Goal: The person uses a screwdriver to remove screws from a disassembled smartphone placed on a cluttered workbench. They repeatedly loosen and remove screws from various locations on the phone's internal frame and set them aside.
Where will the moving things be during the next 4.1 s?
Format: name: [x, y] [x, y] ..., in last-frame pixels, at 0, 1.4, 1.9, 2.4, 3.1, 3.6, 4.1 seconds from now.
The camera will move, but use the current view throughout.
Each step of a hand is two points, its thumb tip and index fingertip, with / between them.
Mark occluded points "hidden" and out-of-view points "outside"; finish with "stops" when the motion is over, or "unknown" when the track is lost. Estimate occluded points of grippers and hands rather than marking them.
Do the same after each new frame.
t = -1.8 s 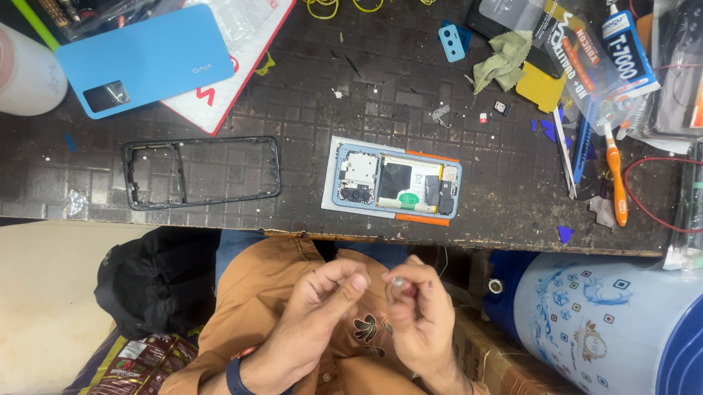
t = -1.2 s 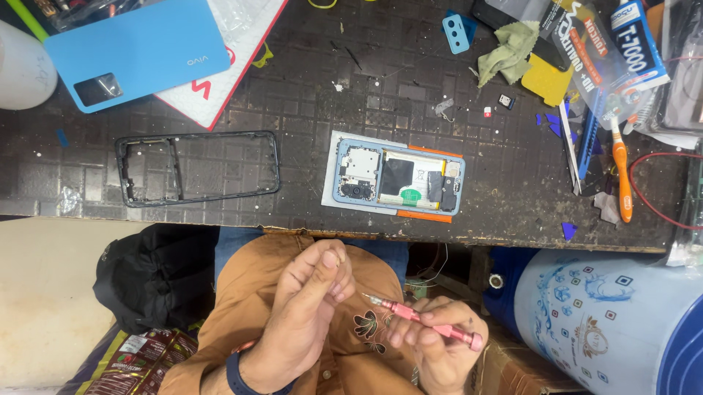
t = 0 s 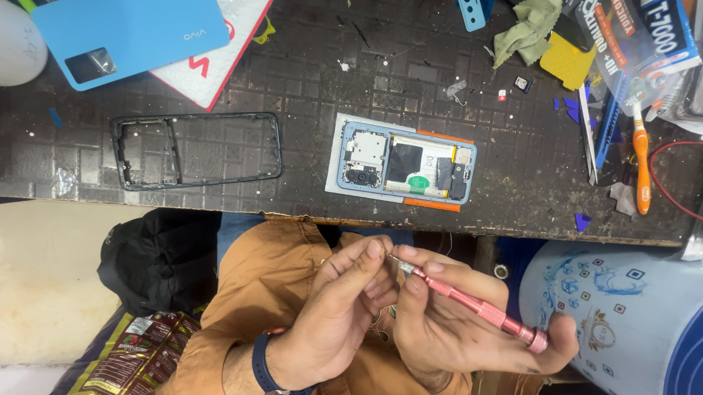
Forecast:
pink precision screwdriver: [470, 302] [470, 296] [458, 204] [415, 179] [398, 175] [374, 192] [373, 184]
left hand: [373, 245]/[393, 262] [339, 238]/[385, 254] [353, 228]/[331, 190] [374, 198]/[343, 153] [373, 202]/[346, 154] [372, 204]/[347, 152] [380, 197]/[347, 151]
right hand: [419, 264]/[560, 319] [415, 262]/[567, 312] [414, 194]/[542, 196] [383, 186]/[460, 157] [369, 186]/[432, 153] [351, 191]/[369, 171] [376, 197]/[381, 180]

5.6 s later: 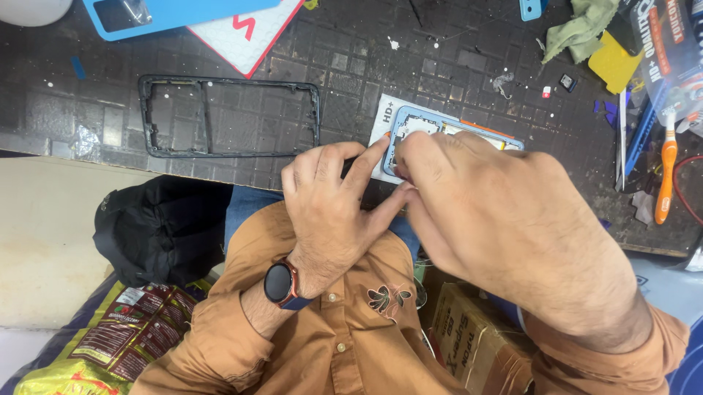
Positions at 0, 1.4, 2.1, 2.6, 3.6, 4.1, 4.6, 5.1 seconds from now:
pink precision screwdriver: [402, 172] [412, 171] hidden hidden outside outside outside outside
light blue camera lens cover: [531, 7] [531, 7] [531, 7] [531, 7] [531, 7] [531, 7] outside outside
left hand: [401, 188]/[385, 138] [402, 185]/[383, 137] [400, 188]/[382, 139] [400, 185]/[383, 138] [396, 181]/[374, 139] [391, 181]/[369, 138] [398, 188]/[382, 132] [424, 193]/[403, 122]
right hand: [406, 193]/[434, 174] [422, 189]/[462, 172] [418, 191]/[475, 178] [414, 190]/[473, 180] [537, 1]/[538, 13] outside [506, 20]/outside outside

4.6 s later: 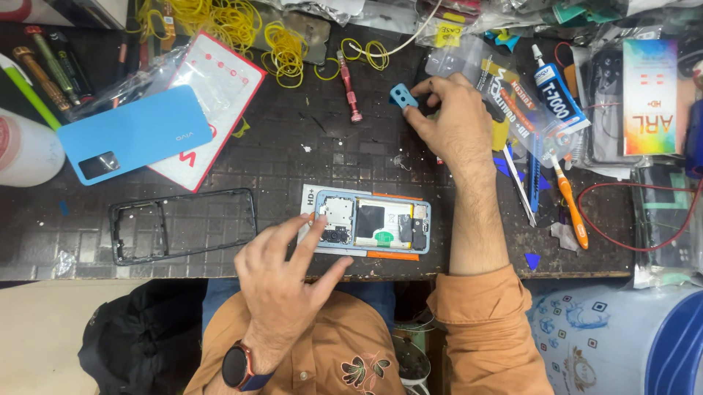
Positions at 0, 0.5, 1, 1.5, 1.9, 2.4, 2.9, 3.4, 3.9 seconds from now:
light blue camera lens cover: [403, 98] [434, 73] [529, 59] [446, 227] [443, 221] stops
dark blue translucent plastic piece: [404, 100] [404, 100] [404, 100] [404, 100] [404, 100] [401, 100] [399, 103] [396, 110] [399, 120]
opened light blue smartphone: [371, 222] [374, 222] [369, 218] [353, 207] stops
left hand: [346, 260]/[317, 216] [370, 260]/[334, 205] [366, 255]/[327, 205] [346, 243]/[307, 199] [349, 242]/[310, 200] [353, 243]/[313, 205] [352, 246]/[312, 208] [349, 247]/[308, 210] [348, 245]/[306, 208]
right hand: [408, 115]/[416, 96] [440, 88]/[451, 80] [549, 60]/[545, 51] [451, 238]/[459, 218] [460, 182]/[469, 162] [413, 117]/[420, 94] [408, 122]/[410, 96] [406, 125]/[406, 107] [404, 133]/[407, 114]

